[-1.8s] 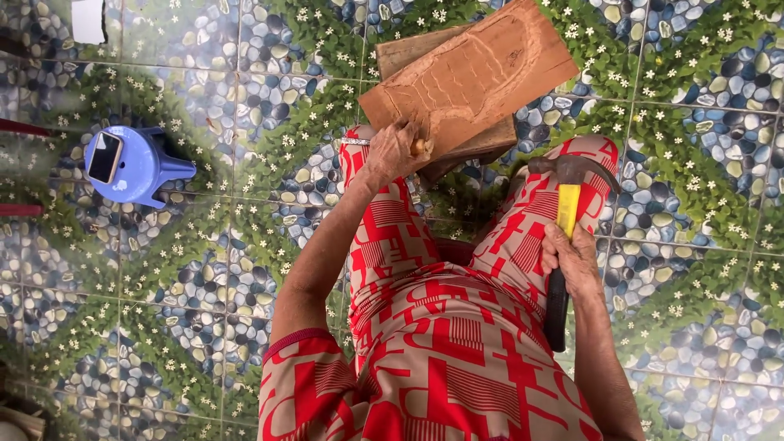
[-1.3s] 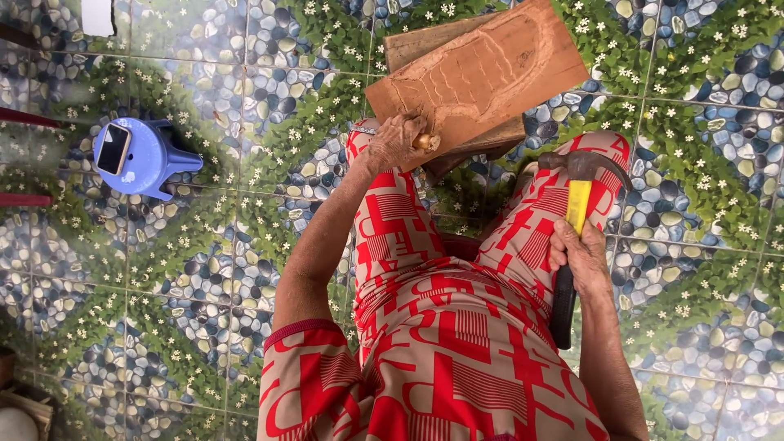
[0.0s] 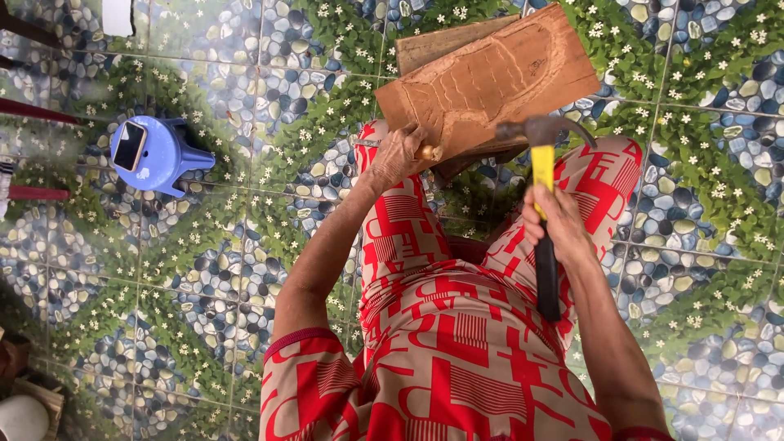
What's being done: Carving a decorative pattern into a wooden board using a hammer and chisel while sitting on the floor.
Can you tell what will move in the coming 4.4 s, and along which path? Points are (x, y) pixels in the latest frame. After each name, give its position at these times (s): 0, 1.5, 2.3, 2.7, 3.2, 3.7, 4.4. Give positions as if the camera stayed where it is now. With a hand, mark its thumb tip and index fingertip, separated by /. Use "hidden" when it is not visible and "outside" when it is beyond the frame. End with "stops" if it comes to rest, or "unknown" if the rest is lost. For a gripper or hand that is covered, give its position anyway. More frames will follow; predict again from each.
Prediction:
claw hammer with yellow and black handle: (544, 190) (516, 180) (515, 182) (513, 181) (516, 178) (520, 150) (516, 153)
wooden-handled chisel: (402, 148) (398, 139) (366, 119) (334, 147) (386, 168) (410, 161) (414, 105)
carved reddish wooden board: (489, 85) (489, 85) (489, 85) (489, 85) (489, 84) (495, 63) (492, 64)
left hand: (426, 153)/(422, 143) (422, 149)/(424, 147) (381, 122)/(381, 121) (364, 130)/(360, 131) (407, 181)/(402, 132) (447, 177)/(422, 128) (450, 96)/(437, 101)
right hand: (537, 184)/(529, 200) (510, 167)/(501, 180) (511, 170)/(500, 181) (507, 168)/(498, 182) (500, 172)/(501, 180) (505, 150)/(512, 152) (503, 151)/(509, 155)

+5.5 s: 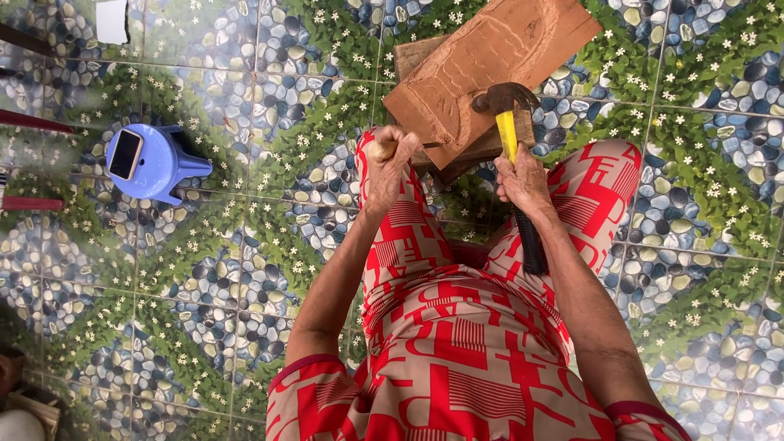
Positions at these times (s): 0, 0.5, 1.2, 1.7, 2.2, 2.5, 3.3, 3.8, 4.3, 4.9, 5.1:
claw hammer with yellow and black handle: (511, 153) (514, 153) (511, 152) (511, 152) (508, 200) (480, 255) (470, 271) (482, 289) (471, 254) (471, 277) (470, 261)
wooden-handled chisel: (399, 148) (394, 154) (384, 149) (404, 150) (425, 177) (431, 179) (435, 181) (436, 181) (435, 176) (427, 186) (432, 181)
left hand: (416, 137)/(413, 151) (398, 152)/(384, 140) (381, 144)/(369, 146) (421, 147)/(404, 140) (443, 172)/(433, 162) (448, 173)/(440, 164) (450, 174)/(443, 165) (450, 171)/(444, 163) (446, 168)/(441, 162) (445, 176)/(436, 169) (450, 172)/(441, 164)
right hand: (497, 160)/(503, 165) (499, 159)/(504, 166) (498, 157)/(507, 155) (499, 157)/(506, 156) (492, 215)/(509, 213) (490, 267)/(488, 249) (477, 285)/(479, 266) (482, 298)/(482, 273) (476, 264)/(480, 251) (478, 284)/(478, 269) (475, 275)/(481, 260)

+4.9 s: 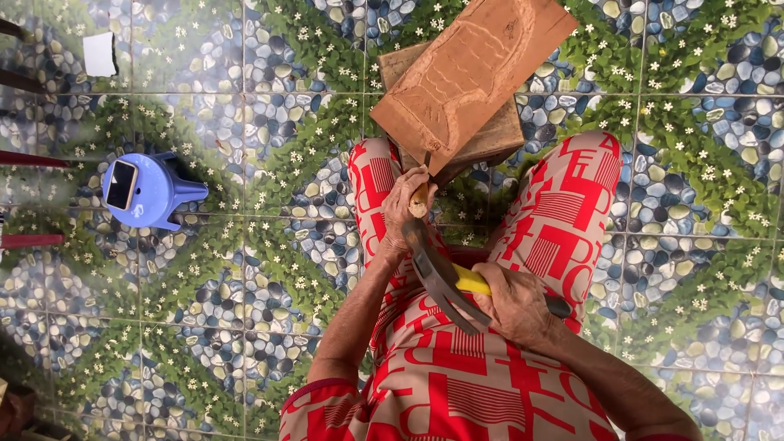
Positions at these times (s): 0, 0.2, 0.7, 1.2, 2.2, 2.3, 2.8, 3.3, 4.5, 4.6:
claw hammer with yellow and black handle: (470, 282) (468, 266) (479, 277) (475, 280) (482, 291) (485, 289) (485, 271) (543, 225) (489, 185) (496, 179)
wooden-handled chisel: (420, 194) (424, 189) (416, 189) (424, 190) (429, 187) (429, 186) (416, 174) (412, 146) (422, 147) (419, 152)
left hand: (437, 183)/(428, 177) (442, 178)/(432, 171) (435, 179)/(424, 172) (444, 180)/(431, 172) (446, 177)/(436, 170) (447, 176)/(437, 169) (432, 167)/(423, 161) (433, 146)/(419, 136) (447, 150)/(439, 154) (441, 145)/(437, 146)
right hand: (479, 289)/(477, 273) (475, 279)/(480, 263) (482, 284)/(482, 267) (481, 285)/(480, 268) (483, 292)/(483, 277) (488, 289)/(486, 274) (482, 281)/(488, 263) (527, 236)/(523, 223) (478, 200)/(495, 191) (489, 200)/(496, 188)

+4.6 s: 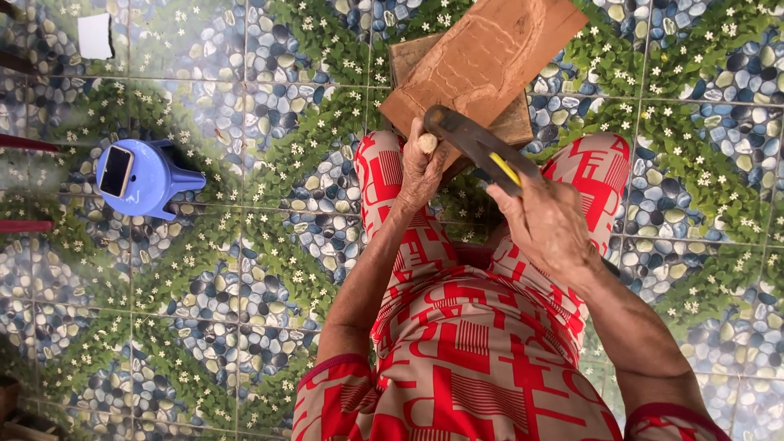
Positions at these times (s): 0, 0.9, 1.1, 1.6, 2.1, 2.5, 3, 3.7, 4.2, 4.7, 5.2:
claw hammer with yellow and black handle: (508, 174) (536, 232) (556, 254) (539, 234) (549, 236) (555, 226) (569, 199) (513, 120) (431, 57) (408, 18) (399, 13)
wooden-handled chisel: (429, 146) (472, 170) (485, 171) (481, 164) (482, 160) (478, 160) (454, 137) (408, 101) (413, 101) (411, 98) (401, 97)
left hand: (451, 139)/(447, 140) (501, 155)/(487, 164) (510, 154)/(490, 166) (505, 148)/(491, 161) (499, 143)/(482, 148) (500, 146)/(476, 129) (480, 120)/(468, 135) (419, 85)/(418, 83) (433, 90)/(420, 96) (433, 89)/(419, 97) (421, 87)/(412, 92)
right hand: (501, 194)/(507, 183) (518, 232)/(530, 223) (529, 247)/(543, 237) (512, 239)/(531, 232) (533, 235)/(537, 237) (533, 224)/(541, 217) (549, 198)/(550, 198) (502, 135)/(510, 144) (439, 73)/(449, 64) (414, 35)/(443, 38) (405, 36)/(428, 26)

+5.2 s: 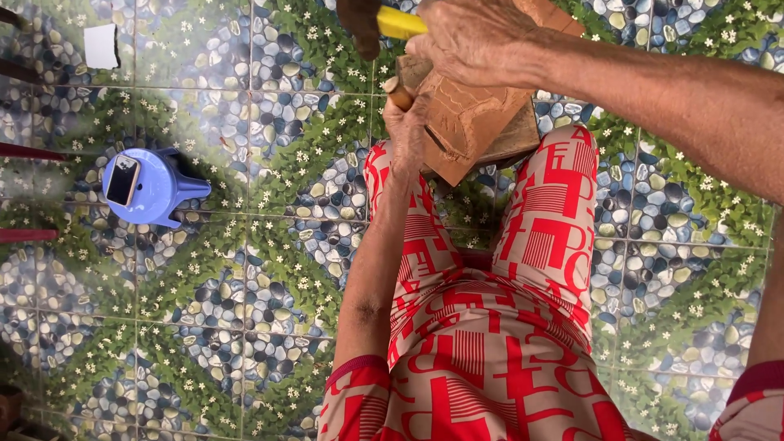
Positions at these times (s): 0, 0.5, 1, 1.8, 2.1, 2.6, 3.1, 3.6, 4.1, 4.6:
claw hammer with yellow and black handle: (407, 25) (445, 39) (516, 42) (496, 50) (507, 54) (530, 88) (522, 93) (500, 99) (496, 98) (516, 38)
wooden-handled chisel: (407, 105) (384, 131) (385, 121) (385, 121) (386, 112) (393, 106) (428, 65) (418, 103) (422, 95) (428, 92)
carved reddish wooden board: (486, 83) (483, 83) (485, 81) (488, 88) (498, 97) (505, 117) stops
left hand: (427, 95)/(417, 100) (404, 129)/(393, 129) (402, 133)/(390, 125) (398, 134)/(389, 129) (394, 127)/(390, 120) (407, 121)/(395, 110) (439, 67)/(427, 56) (435, 70)/(429, 88) (440, 68)/(426, 89) (449, 86)/(437, 95)
right hand: (413, 47)/(436, 36) (449, 55)/(481, 59) (515, 61)/(534, 61) (495, 61)/(503, 60) (505, 68)/(512, 66) (526, 104)/(536, 95) (521, 105)/(524, 107) (498, 112)/(504, 115) (494, 111)/(503, 108) (501, 29)/(510, 33)

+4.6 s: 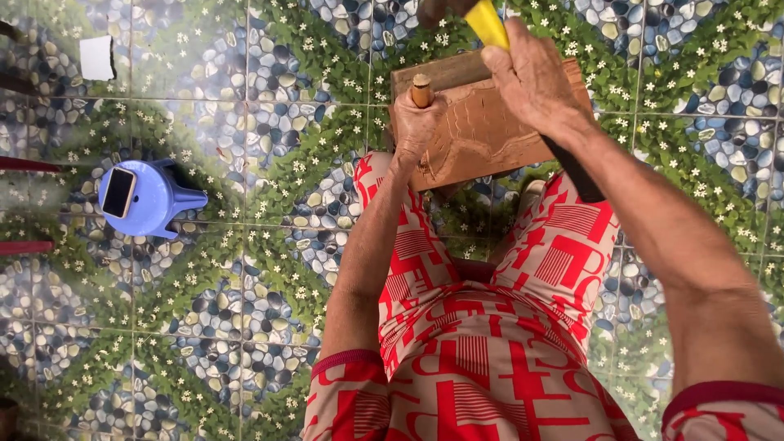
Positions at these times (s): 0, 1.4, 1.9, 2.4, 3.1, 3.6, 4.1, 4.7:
claw hammer with yellow and black handle: (505, 55) (478, 63) (480, 38) (478, 29) (469, 51) (541, 211) (495, 227) (530, 147)
left hand: (441, 99)/(429, 109) (444, 107)/(433, 115) (441, 107)/(427, 116) (442, 106)/(429, 116) (443, 109)/(428, 117) (436, 96)/(422, 107) (437, 94)/(423, 105) (436, 76)/(430, 93)
right hand: (490, 46)/(499, 50) (483, 84)/(494, 84) (482, 57)/(489, 46) (473, 30)/(474, 22) (472, 67)/(489, 79) (519, 207)/(524, 213) (474, 211)/(476, 218) (514, 139)/(514, 137)

